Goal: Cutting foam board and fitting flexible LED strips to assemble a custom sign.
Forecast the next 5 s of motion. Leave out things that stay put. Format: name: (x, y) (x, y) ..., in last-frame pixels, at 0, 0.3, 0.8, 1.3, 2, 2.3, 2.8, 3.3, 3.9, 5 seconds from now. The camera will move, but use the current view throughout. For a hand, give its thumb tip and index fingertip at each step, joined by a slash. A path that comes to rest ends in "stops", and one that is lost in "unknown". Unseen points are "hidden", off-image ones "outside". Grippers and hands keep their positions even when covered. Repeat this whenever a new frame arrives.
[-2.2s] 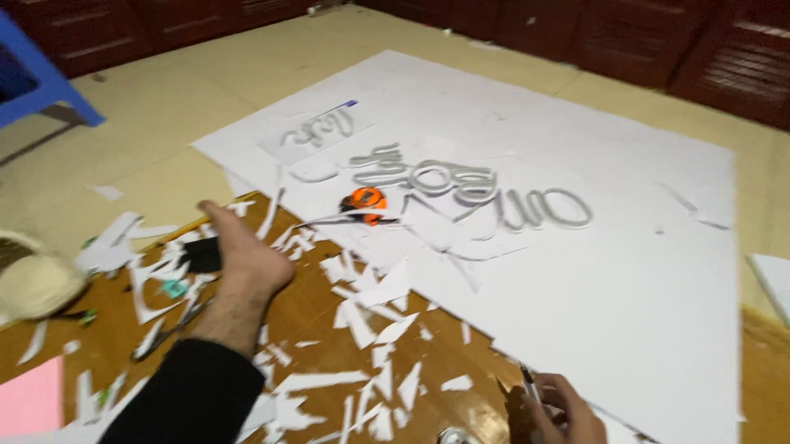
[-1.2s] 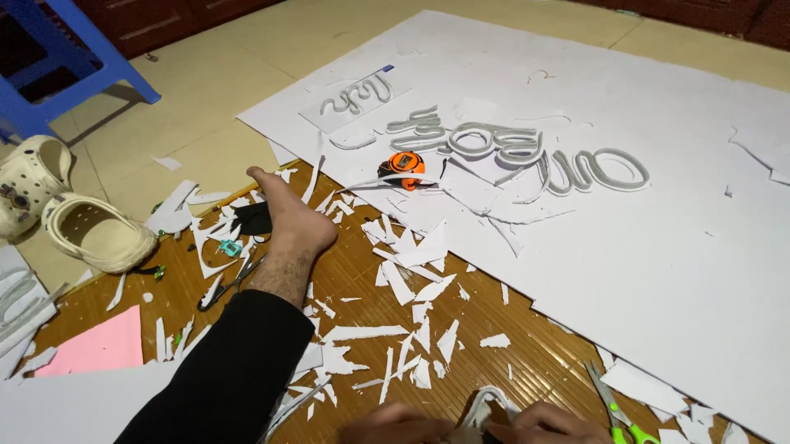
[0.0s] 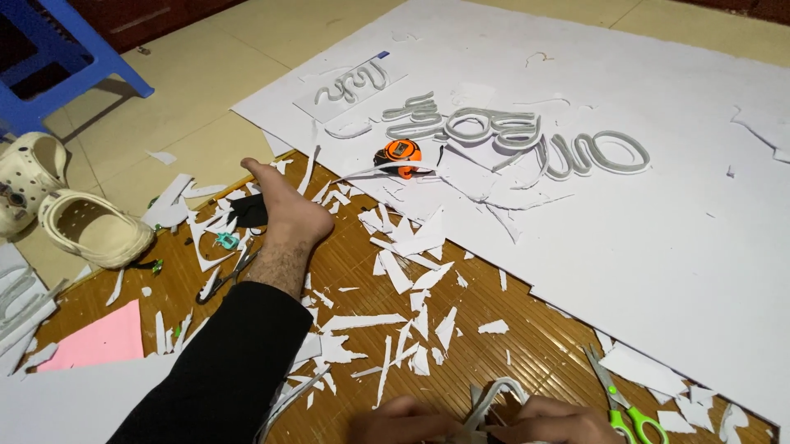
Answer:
white flexible LED strip: (496, 400) (496, 399) (496, 397) (500, 398) (506, 402) (507, 402) (509, 404) (510, 405) (511, 406) (503, 413)
left hand: (282, 177)/(249, 177) (261, 172)/(255, 181) (251, 175)/(259, 184) (259, 171)/(255, 181) (303, 210)/(256, 161) (251, 174)/(264, 184) (253, 175)/(260, 185) (269, 177)/(255, 184) (302, 212)/(255, 161) (239, 177)/(264, 189)
right hand: outside outside outside outside outside outside outside outside outside outside/(505, 439)

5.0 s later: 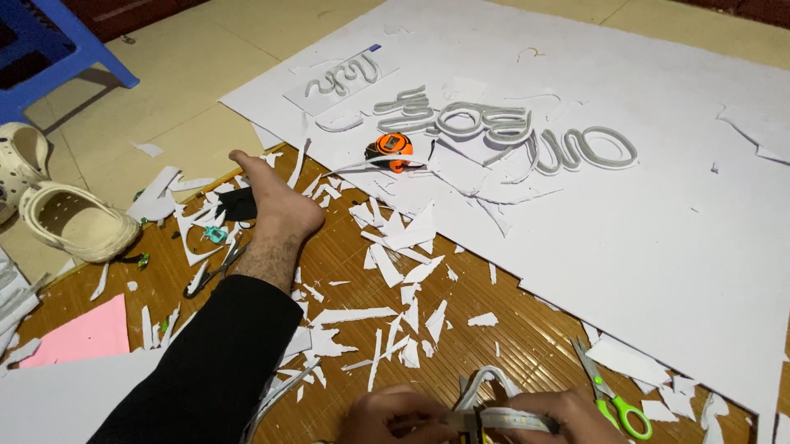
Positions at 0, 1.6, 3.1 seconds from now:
white flexible LED strip: (491, 397) (456, 332) (496, 381)
yellow and black utility knife: (467, 392) (467, 392) (554, 396)
left hand: (226, 165)/(252, 178) (232, 164)/(266, 176) (268, 179)/(243, 169)

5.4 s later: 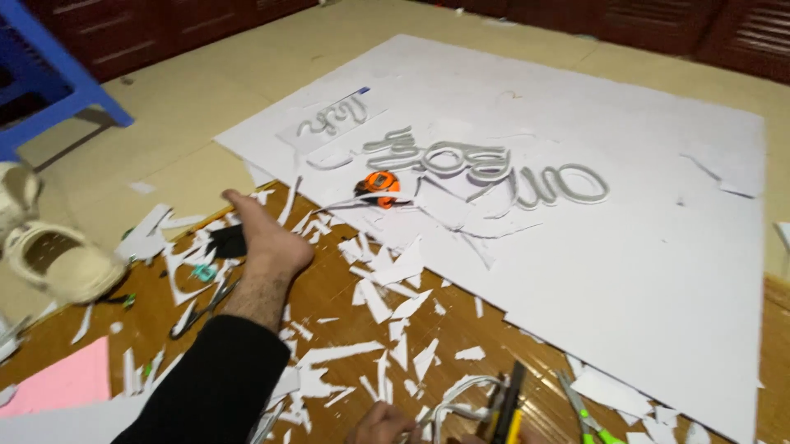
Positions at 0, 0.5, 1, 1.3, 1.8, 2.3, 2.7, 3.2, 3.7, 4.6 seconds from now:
white flexible LED strip: (463, 397) (465, 399) (463, 397) (454, 406) (453, 403) (457, 404) (459, 412) stops
yellow and black utility knife: hidden hidden (425, 380) (424, 401) (432, 389) (438, 386) (439, 383) (441, 379) (439, 373) (425, 378)
left hand: (214, 204)/(250, 217) (225, 196)/(249, 217) (280, 230)/(237, 200) (238, 204)/(251, 215) (234, 195)/(249, 208) (281, 233)/(240, 193) (235, 191)/(258, 211) (237, 192)/(257, 210) (241, 189)/(261, 204) (236, 192)/(252, 205)

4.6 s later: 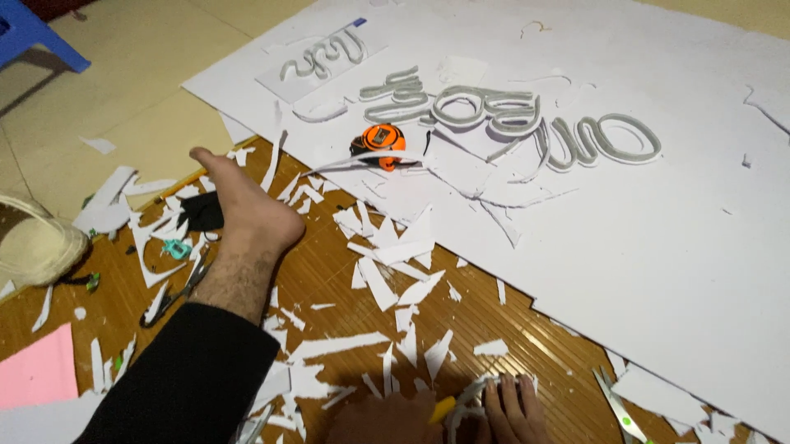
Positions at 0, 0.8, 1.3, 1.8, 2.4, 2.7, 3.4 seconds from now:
white flexible LED strip: (472, 397) (475, 398) (494, 401) (546, 436) outside (538, 438) (535, 425)
yellow and black utility knife: (442, 409) (387, 427) (394, 418) outside outside outside (363, 431)
small white foam sliver: hidden hidden hidden hidden (523, 414) (480, 385) hidden
left hand: (187, 162)/(220, 175) (184, 165)/(221, 177) (263, 216)/(193, 157) (253, 223)/(191, 168) (177, 181)/(219, 191) (172, 183)/(216, 193) (251, 224)/(189, 166)
right hand: (478, 416)/(484, 390) (512, 398)/(504, 375) (539, 395)/(536, 386) (571, 435)/(589, 407) outside/(537, 440) outside/(538, 434) (554, 417)/(561, 429)

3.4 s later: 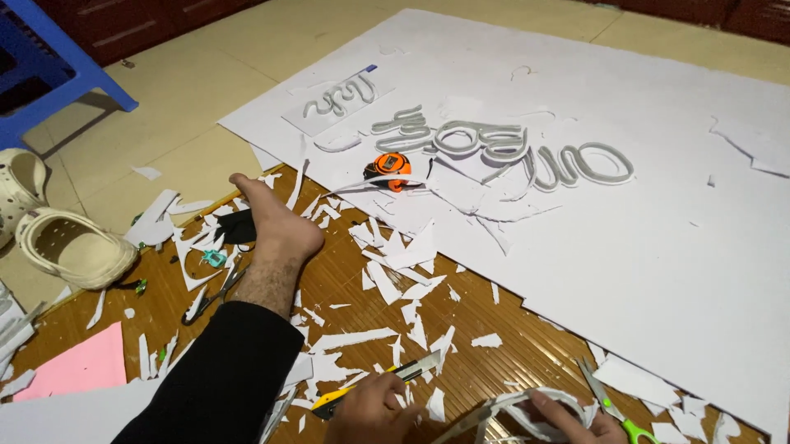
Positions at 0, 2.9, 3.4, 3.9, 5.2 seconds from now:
white flexible LED strip: (525, 411) (451, 381) (454, 382) (458, 372) (510, 311)
green-handled scissors: (611, 408) (611, 408) (611, 408) (575, 367) (323, 406)
left hand: (283, 227)/(236, 180) (271, 195)/(272, 218) (259, 199)/(276, 220) (251, 197)/(272, 213) (265, 200)/(227, 186)
right hand: (541, 402)/(548, 414) outside/(541, 423) (454, 387)/(448, 365) (468, 376)/(452, 351) (540, 276)/(522, 270)

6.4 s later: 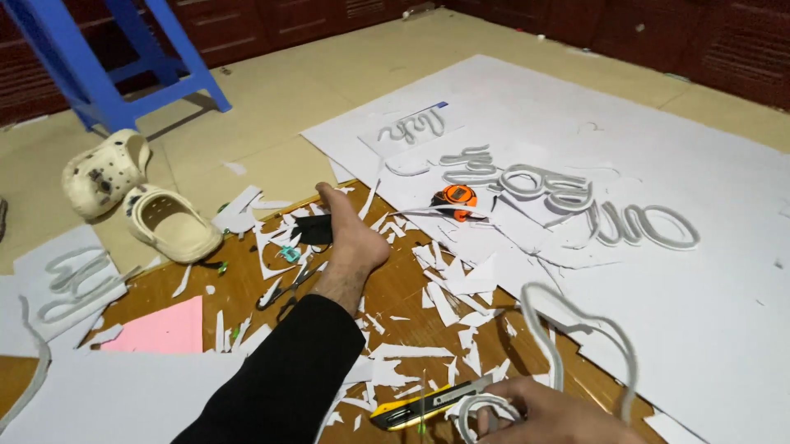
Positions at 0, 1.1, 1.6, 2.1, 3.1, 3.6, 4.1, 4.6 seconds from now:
white flexible LED strip: (555, 358) (558, 395) (566, 393) (562, 390) (552, 405) (563, 405) (569, 409) (570, 409)
green-handled scissors: (422, 422) hidden outside outside (429, 423) outside outside outside
left hand: (313, 195)/(326, 202) (359, 244)/(322, 188) (329, 189)/(341, 200) (337, 202)/(342, 204) (349, 223)/(330, 195) (321, 195)/(331, 202) (355, 220)/(326, 197) (347, 201)/(328, 199)
right hand: (486, 441)/(471, 409) outside/(459, 431) outside/(466, 428) outside/(466, 440) outside outside stops

